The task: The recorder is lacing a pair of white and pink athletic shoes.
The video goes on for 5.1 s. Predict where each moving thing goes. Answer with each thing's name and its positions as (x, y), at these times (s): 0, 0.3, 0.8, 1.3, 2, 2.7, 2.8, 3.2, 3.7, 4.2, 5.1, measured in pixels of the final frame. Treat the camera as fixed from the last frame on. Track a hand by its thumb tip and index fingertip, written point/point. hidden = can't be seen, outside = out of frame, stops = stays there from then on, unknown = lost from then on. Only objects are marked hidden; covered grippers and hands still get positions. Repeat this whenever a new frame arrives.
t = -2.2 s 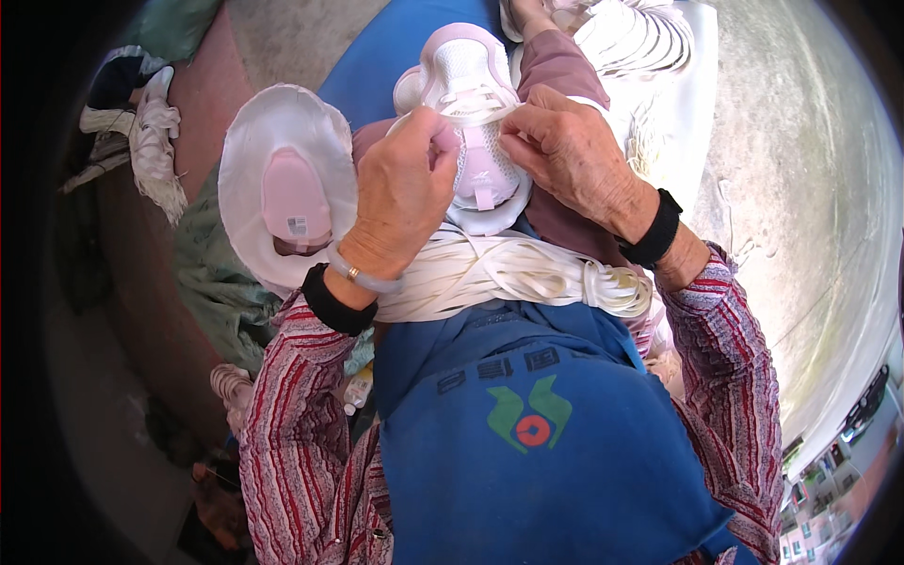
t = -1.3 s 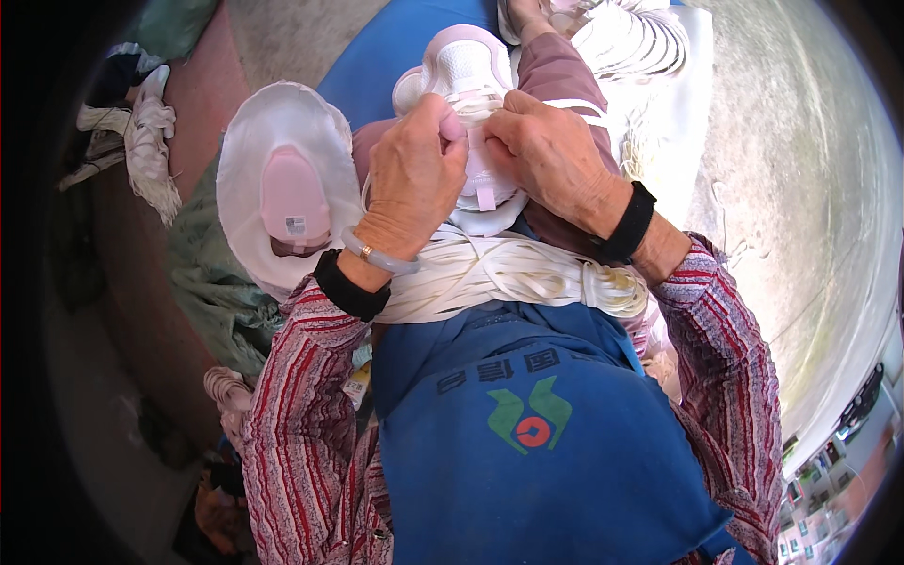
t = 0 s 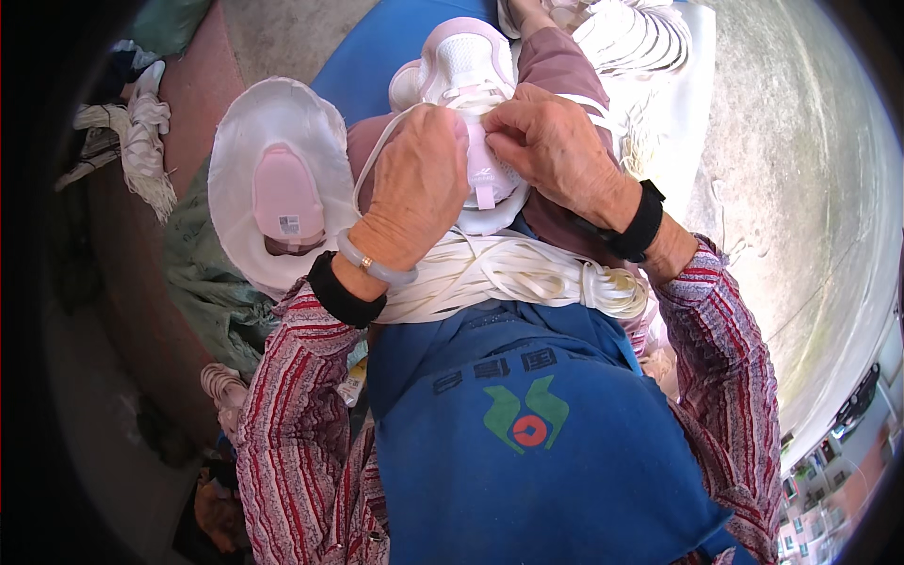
white and pink shoe upper: (475, 124) (472, 103) (468, 122) (473, 119) (471, 119) (475, 119) (475, 119) (475, 119) (475, 119) (484, 117) (484, 121)
white shoelace: (475, 102) (480, 105) (476, 121) (470, 103) (470, 100) (479, 114) (478, 115) (458, 137) (465, 142) (482, 109) (482, 119)
left hand: (464, 143)/(453, 127) (483, 154)/(483, 133) (655, 381)/(676, 372) (451, 136)/(451, 128) (455, 134)/(449, 128) (388, 158)/(387, 202) (328, 149)/(357, 187) (129, 254)/(120, 228) (122, 305)/(130, 286) (455, 128)/(437, 132) (444, 124)/(445, 135)
right hand: (498, 140)/(496, 133) (544, 136)/(547, 132) (534, 149)/(512, 127) (508, 135)/(511, 128) (498, 140)/(491, 123) (450, 228)/(432, 199) (447, 242)/(429, 214) (719, 123)/(693, 139) (712, 100)/(702, 105) (514, 125)/(517, 116) (529, 132)/(537, 132)

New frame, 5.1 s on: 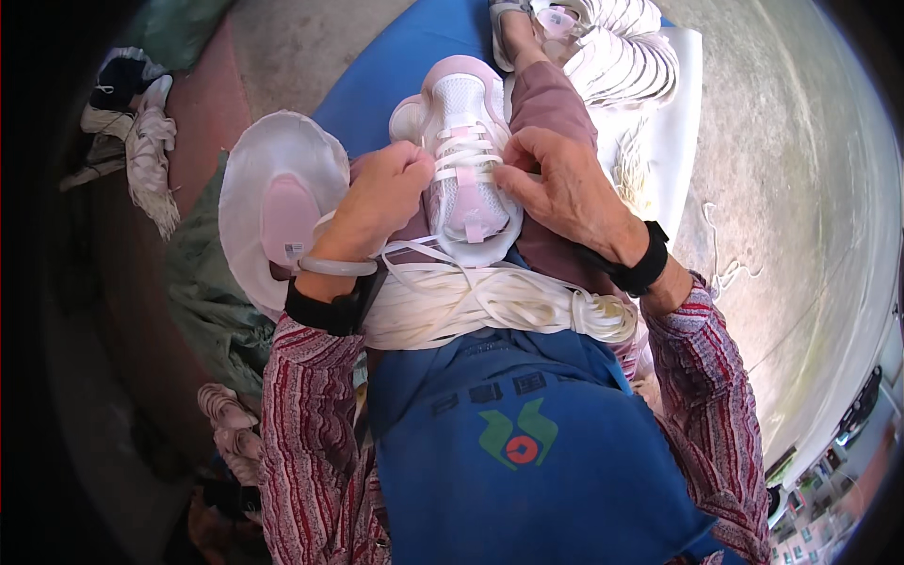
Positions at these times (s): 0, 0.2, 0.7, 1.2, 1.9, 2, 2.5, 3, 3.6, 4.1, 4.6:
white shoelace: (466, 158) (465, 160) (465, 167) (462, 160) (468, 167) (471, 170) (484, 171) (469, 162) (464, 175) stops
left hand: (431, 163)/(432, 173) (427, 166)/(426, 173) (441, 223)/(425, 217) (456, 247)/(458, 247) (422, 216)/(433, 214) (434, 212)/(443, 209) (468, 177)/(464, 162) (449, 171)/(445, 163) (336, 221)/(337, 215) (359, 240)/(348, 212) (415, 245)/(415, 239)
right hand: (509, 170)/(517, 169) (507, 199)/(519, 189) (504, 199)/(500, 160) (501, 185)/(503, 173) (496, 177)/(499, 177) (501, 183)/(503, 188) (511, 189)/(504, 184) (487, 175)/(469, 165) (496, 187)/(495, 181) (529, 195)/(526, 177) (536, 191)/(540, 187)

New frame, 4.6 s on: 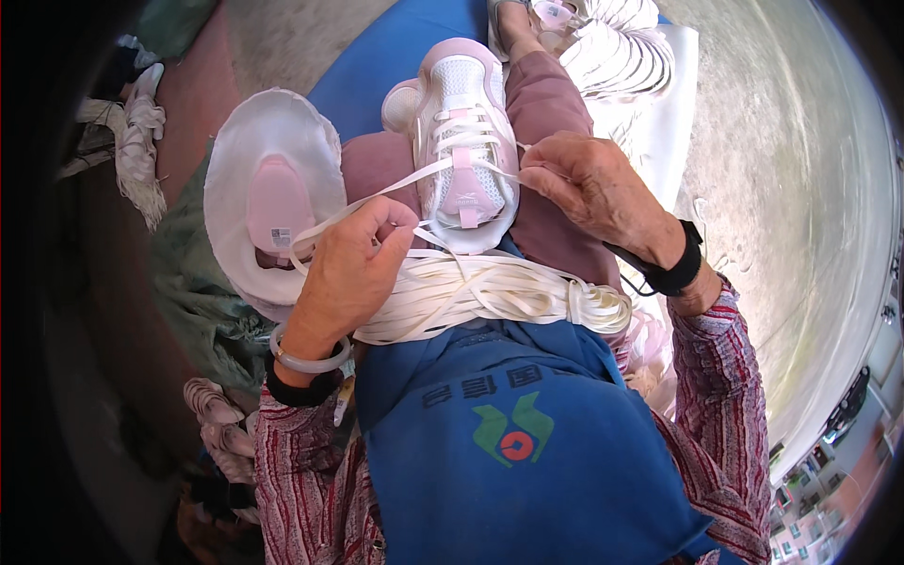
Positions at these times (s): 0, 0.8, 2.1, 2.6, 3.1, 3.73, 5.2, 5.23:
white shoelace: (462, 155) (464, 158) (456, 137) (462, 155) stops
left hand: (403, 228)/(403, 223) (394, 182)/(387, 183) (438, 162)/(426, 162) (414, 190)/(431, 172) (388, 202)/(386, 205) (417, 193)/(421, 189) (418, 161)/(407, 156) (417, 162)/(406, 157)
right hand: (531, 174)/(535, 171) (561, 178)/(546, 169) (480, 159)/(489, 152) (535, 172)/(532, 162) (566, 183)/(537, 159) (557, 199)/(548, 192) (534, 156)/(533, 155) (534, 156)/(533, 156)

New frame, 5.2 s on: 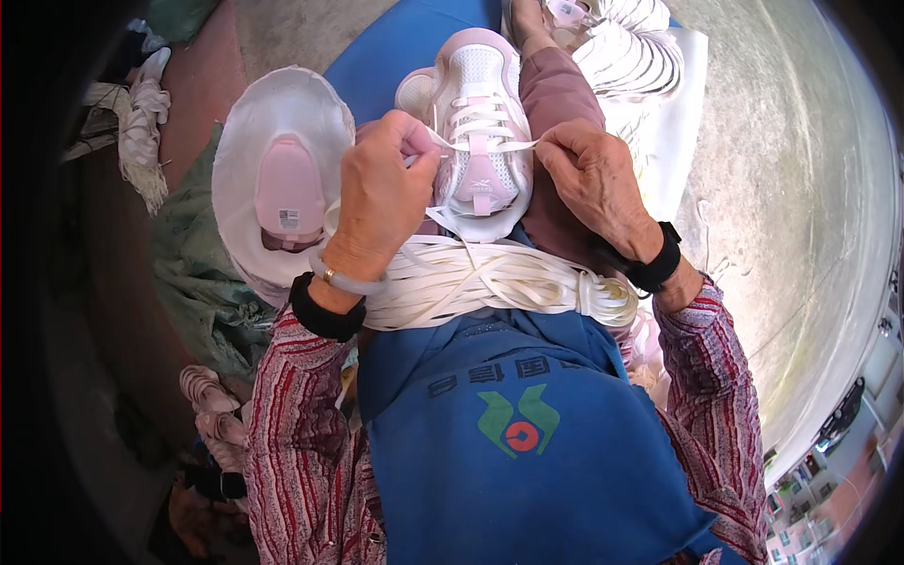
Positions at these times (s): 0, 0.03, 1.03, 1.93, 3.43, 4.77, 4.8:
white shoelace: (479, 143) (479, 143) (477, 143) (487, 110) (498, 122) (472, 131) (473, 132)
left hand: (431, 150)/(420, 145) (430, 151)/(419, 146) (442, 181)/(433, 148) (450, 155)/(457, 137) (480, 161)/(512, 192) (515, 272)/(517, 288) (511, 271)/(515, 293)
right hand: (546, 151)/(544, 150) (545, 151)/(545, 150) (523, 158)/(540, 154) (525, 162)/(522, 142) (430, 353)/(427, 341) (526, 196)/(520, 203) (533, 192)/(527, 199)

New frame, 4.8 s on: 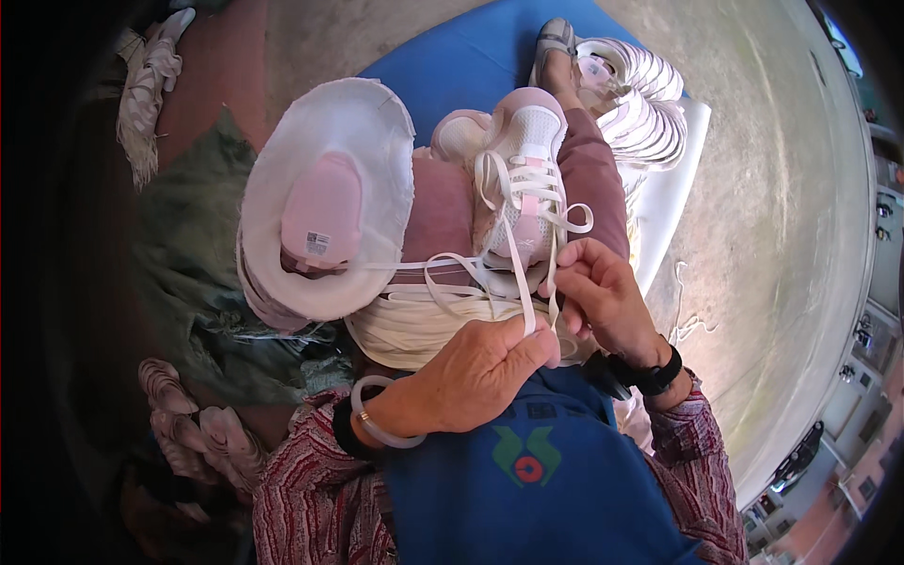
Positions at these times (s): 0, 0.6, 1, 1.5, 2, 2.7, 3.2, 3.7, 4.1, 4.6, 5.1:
white shoelace: (523, 198) (522, 212) (526, 224) (554, 224) (531, 219) (528, 223) (524, 218) stops
left hand: (551, 339)/(543, 355) (525, 353)/(517, 342) (404, 276)/(409, 292) (320, 181)/(322, 256) (413, 246)/(434, 224) (437, 232)/(432, 233) (446, 225)/(443, 224) (456, 215)/(451, 209) (456, 216)/(446, 211) (470, 209)/(463, 201) (482, 218)/(473, 211)
right hand: (565, 262)/(555, 267) (558, 266)/(538, 278) (609, 254)/(604, 264) (623, 256)/(614, 280) (642, 248)/(640, 227) (603, 280)/(598, 284) (592, 320)/(596, 314) (585, 257)/(580, 251) (587, 239)/(583, 229) (577, 241)/(574, 231) (564, 231)/(567, 230)

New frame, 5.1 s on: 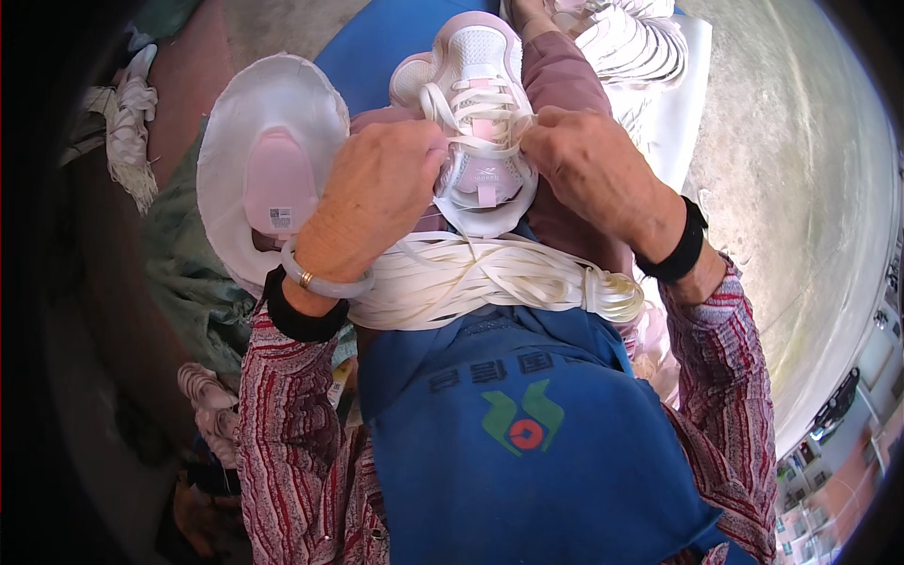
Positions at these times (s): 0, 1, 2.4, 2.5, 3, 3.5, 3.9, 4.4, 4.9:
white shoelace: (482, 138) (484, 123) (479, 117) (480, 117) (484, 112) (481, 115) (480, 119) (500, 122) (491, 112)
left hand: (437, 151)/(431, 147) (432, 163)/(431, 140) (436, 161)/(436, 138) (437, 161)/(435, 138) (440, 160)/(441, 138) (439, 162)/(437, 151) (441, 161)/(435, 150) (461, 155)/(467, 133) (466, 168)/(455, 161)
right hand: (536, 151)/(540, 149) (543, 167)/(549, 151) (465, 184)/(474, 171) (466, 177)/(475, 171) (468, 160)/(467, 158) (466, 153)/(468, 152) (464, 166)/(472, 164) (541, 99)/(555, 104) (523, 177)/(510, 158)

